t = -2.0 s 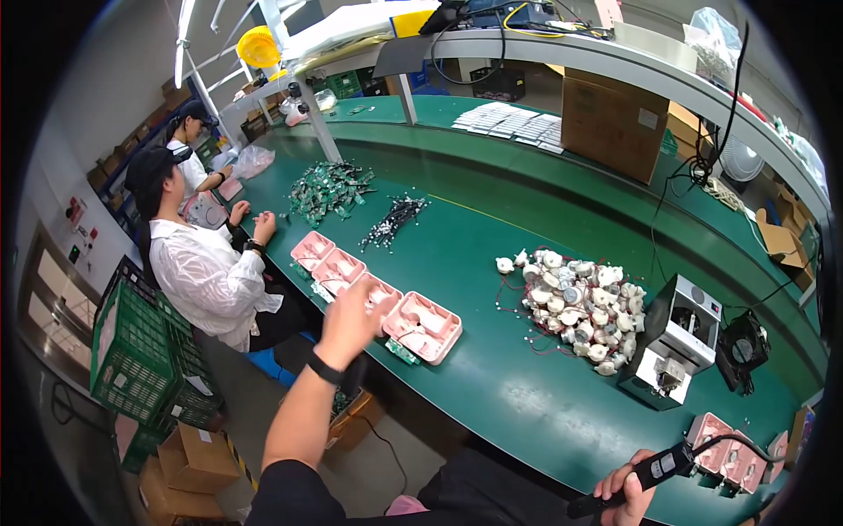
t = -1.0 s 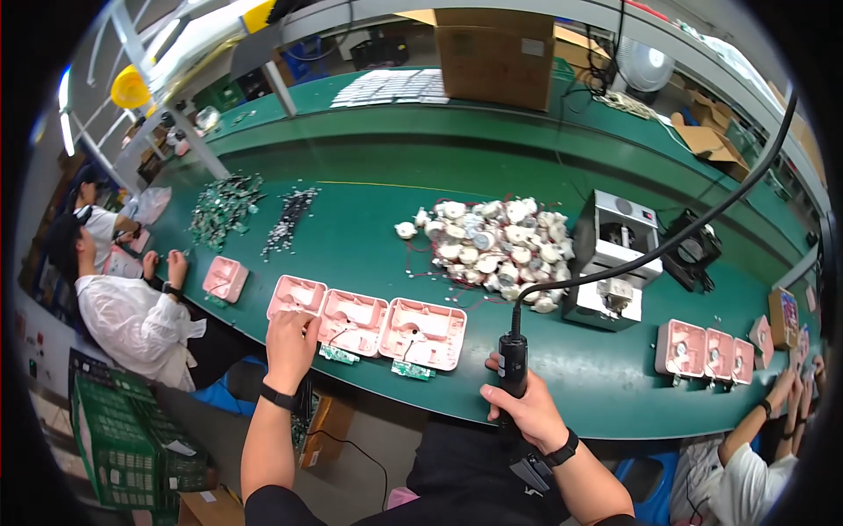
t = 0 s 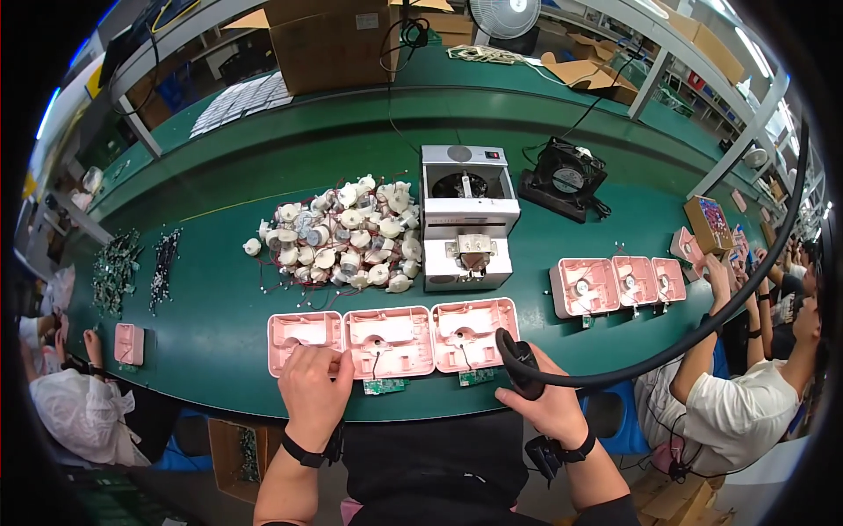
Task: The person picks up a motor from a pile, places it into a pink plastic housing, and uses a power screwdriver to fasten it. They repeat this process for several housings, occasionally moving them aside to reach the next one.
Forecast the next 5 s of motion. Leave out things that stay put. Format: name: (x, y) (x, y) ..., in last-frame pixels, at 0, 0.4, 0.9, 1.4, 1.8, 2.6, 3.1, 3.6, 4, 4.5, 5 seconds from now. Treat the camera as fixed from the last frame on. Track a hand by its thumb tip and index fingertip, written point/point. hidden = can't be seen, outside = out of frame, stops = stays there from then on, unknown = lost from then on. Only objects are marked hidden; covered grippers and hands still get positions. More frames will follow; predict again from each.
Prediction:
black power screwdriver: (523, 368) (565, 381) (587, 399) (606, 381) (647, 366) (631, 358) (633, 367) (635, 222) (534, 182) (585, 323) (564, 313)
small white geared motor: (252, 246) (252, 246) (253, 241) (229, 284) (378, 372) (489, 361) (481, 344) stops
left hand: (345, 356)/(337, 365) (325, 349)/(317, 350) (254, 251)/(250, 228) (210, 278)/(227, 262) (373, 374)/(390, 345) (483, 373)/(494, 349) (473, 356)/(483, 331) stops
right hand: (501, 395)/(512, 353) (532, 394)/(545, 359) (558, 406)/(572, 365) (577, 382)/(589, 348) (623, 352)/(638, 327) (607, 348)/(625, 329) (607, 355)/(626, 336) (606, 204)/(609, 188) (504, 165)/(512, 167) (554, 312)/(573, 282) (514, 311)/(542, 279)

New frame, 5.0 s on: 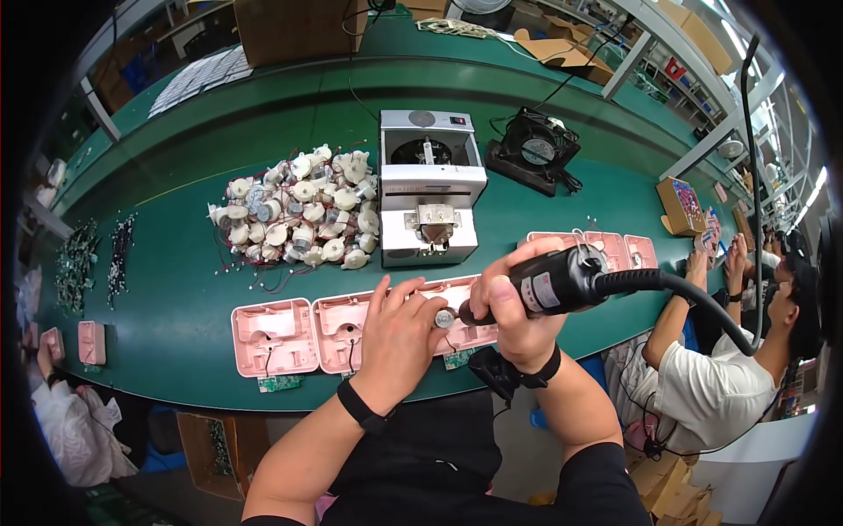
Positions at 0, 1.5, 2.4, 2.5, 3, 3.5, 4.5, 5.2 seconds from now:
black power screwdriver: (537, 289) (529, 307) (501, 291) (501, 284) (518, 150) (499, 339) (610, 429) (448, 367)
small white geared motor: hidden hidden hidden hidden (191, 222) (191, 222) (188, 219) (320, 361)
left hand: (440, 330)/(444, 304) (428, 378)/(409, 294) (437, 359)/(427, 296) (436, 360)/(427, 295) (400, 394)/(377, 314) (353, 392)/(322, 335) (201, 237)/(192, 211) (350, 355)/(345, 315)
right hand: (483, 288)/(513, 253) (470, 310)/(507, 265) (451, 292)/(478, 258) (451, 283)/(477, 250) (486, 128)/(496, 120) (472, 349)/(486, 280) (600, 443)/(604, 384) (409, 420)/(391, 343)

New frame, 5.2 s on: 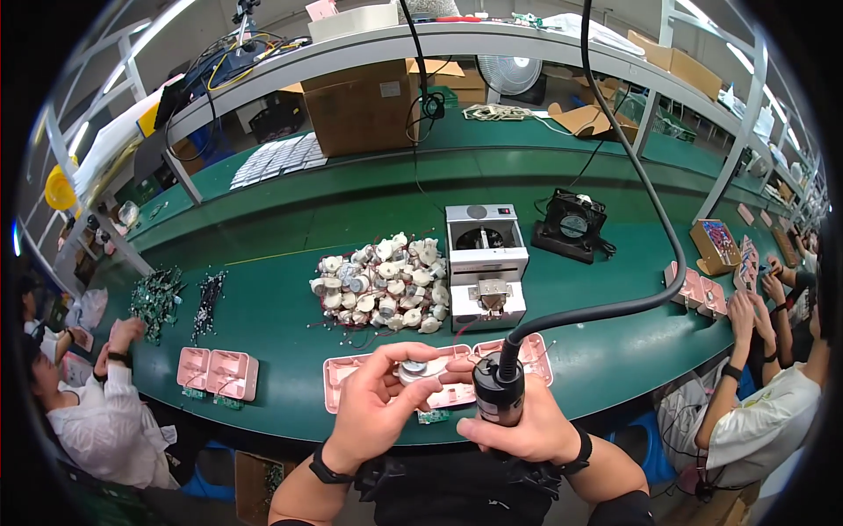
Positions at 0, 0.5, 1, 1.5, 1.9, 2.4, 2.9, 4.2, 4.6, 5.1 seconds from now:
black power screwdriver: (499, 391) (545, 391) (573, 393) (586, 388) (592, 386) (599, 393) (591, 385) (545, 315) (539, 234) (636, 390)
small white geared motor: (414, 368) (407, 369) (397, 379) (371, 380) (377, 372) (425, 389) (425, 380) stops
left hand: (428, 382)/(426, 354) (407, 377)/(415, 352) (400, 389)/(408, 364) (377, 386)/(386, 363) (384, 388)/(387, 364) (434, 403)/(425, 381) (430, 392)/(427, 368) (430, 396)/(431, 371) (383, 417)/(361, 378) (311, 408)/(303, 396)
right hand: (469, 431)/(458, 374) (502, 423)/(491, 371) (524, 423)/(522, 365) (543, 413)/(545, 357) (551, 410)/(554, 352) (562, 413)/(566, 356) (568, 401)/(571, 358) (511, 303)/(525, 282) (519, 223)/(522, 222) (633, 371)/(635, 358)

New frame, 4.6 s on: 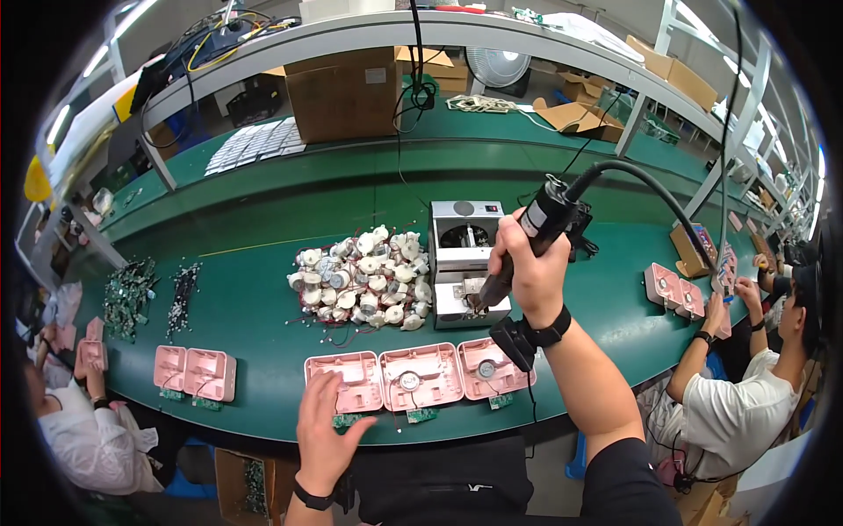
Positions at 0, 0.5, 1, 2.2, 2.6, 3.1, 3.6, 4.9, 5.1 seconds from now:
black power screwdriver: (527, 239) (621, 397) (665, 479) (592, 374) (578, 392) (428, 367) (418, 358) (578, 309) (581, 358)
small white geared motor: hidden hidden hidden (276, 285) (253, 300) (294, 415) (307, 420) (319, 395) (328, 397)
left hand: (365, 421)/(342, 383) (289, 411)/(280, 399) (288, 405)/(283, 395) (285, 295)/(281, 279) (261, 313)/(256, 286) (294, 419)/(295, 402) (305, 423)/(308, 406) (316, 408)/(308, 385) (329, 403)/(325, 381)
right hand: (507, 227)/(510, 226) (619, 380)/(621, 366) (691, 474)/(678, 443) (606, 376)/(589, 343) (598, 396)/(584, 346) (392, 381)/(409, 338) (376, 376)/(393, 336) (577, 282)/(564, 269) (583, 350)/(571, 324)

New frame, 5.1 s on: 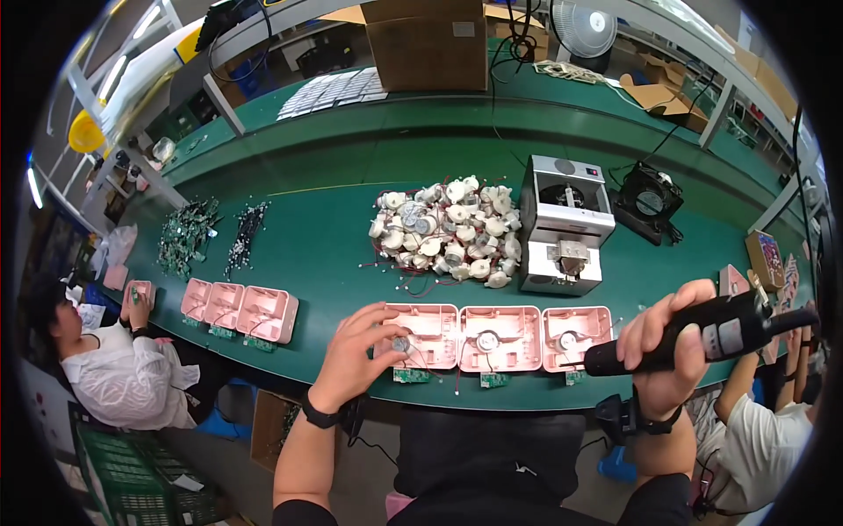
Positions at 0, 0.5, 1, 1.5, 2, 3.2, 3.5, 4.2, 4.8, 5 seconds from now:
black power screwdriver: (685, 337) (595, 356) (446, 302) (425, 283) (447, 275) (608, 263) (429, 280) (394, 291) (374, 287) (374, 287)
pink plastic housing: (419, 335) (419, 335) (419, 335) (419, 335) (419, 335) (419, 335) (413, 332) (402, 335) (396, 344) (398, 341)
left hand: (399, 351)/(399, 327) (408, 345)/(405, 321) (412, 347)/(410, 323) (411, 347)/(409, 321) (407, 347)/(404, 319) (389, 335)/(377, 302) (415, 343)/(384, 300) (419, 343)/(392, 305) stops
right hand: (691, 327)/(678, 299) (583, 374)/(583, 304) (400, 314)/(416, 280) (389, 292)/(399, 273) (405, 284)/(424, 268) (600, 230)/(593, 213) (380, 295)/(394, 256) (358, 306)/(363, 276) (342, 307)/(348, 286) (334, 303)/(349, 279)

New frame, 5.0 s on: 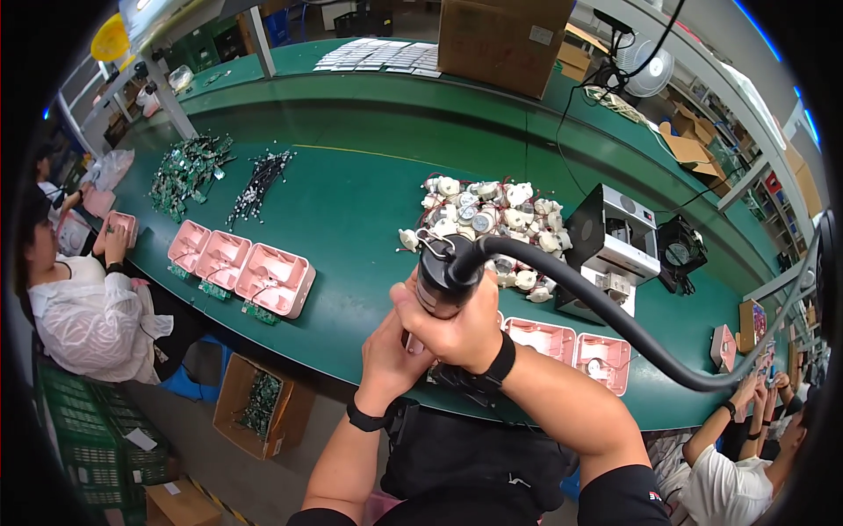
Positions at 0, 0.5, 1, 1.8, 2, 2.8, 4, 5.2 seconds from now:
black power screwdriver: (444, 283) (482, 348) (351, 296) (598, 370) (637, 354) (641, 412) (557, 394) (611, 419)
pink plastic housing: (602, 364) (602, 364) (607, 359) (699, 365) (699, 354) (722, 360) stops
pink plastic housing: (540, 345) (540, 345) (540, 345) (680, 369) (684, 352) (700, 356) stops
pink plastic housing: (421, 338) (435, 322) (435, 322) (618, 360) (633, 337) (658, 347) stops
pink plastic housing: (274, 280) (274, 280) (274, 280) (274, 280) (274, 280) (274, 280) (403, 314) (591, 363)
pink plastic housing: (224, 259) (224, 259) (224, 259) (224, 259) (224, 259) (224, 259) (330, 295) (518, 353)
pink plastic housing: (190, 245) (190, 245) (190, 245) (190, 245) (190, 245) (190, 245) (263, 279) (445, 336)
small white geared motor: (595, 368) (595, 368) (646, 369) (697, 368) (701, 367) (716, 365) (716, 365) hidden
small white geared motor: (528, 354) (528, 354) (528, 354) (673, 369) (679, 353) (690, 358) (690, 358) hidden
left hand: (439, 341)/(421, 303) (455, 441)/(442, 380) (375, 351)/(372, 337) (568, 407)/(578, 374) (611, 391)/(619, 360) (552, 436)/(550, 403) (291, 300)/(287, 289) (463, 383)/(476, 372)
right hand: (389, 293)/(413, 267) (467, 366)/(472, 344) (563, 370)/(582, 370) (674, 375)/(676, 378) (683, 368)/(684, 366) (657, 412)/(646, 378) (544, 398)/(540, 369) (591, 423)/(603, 395)

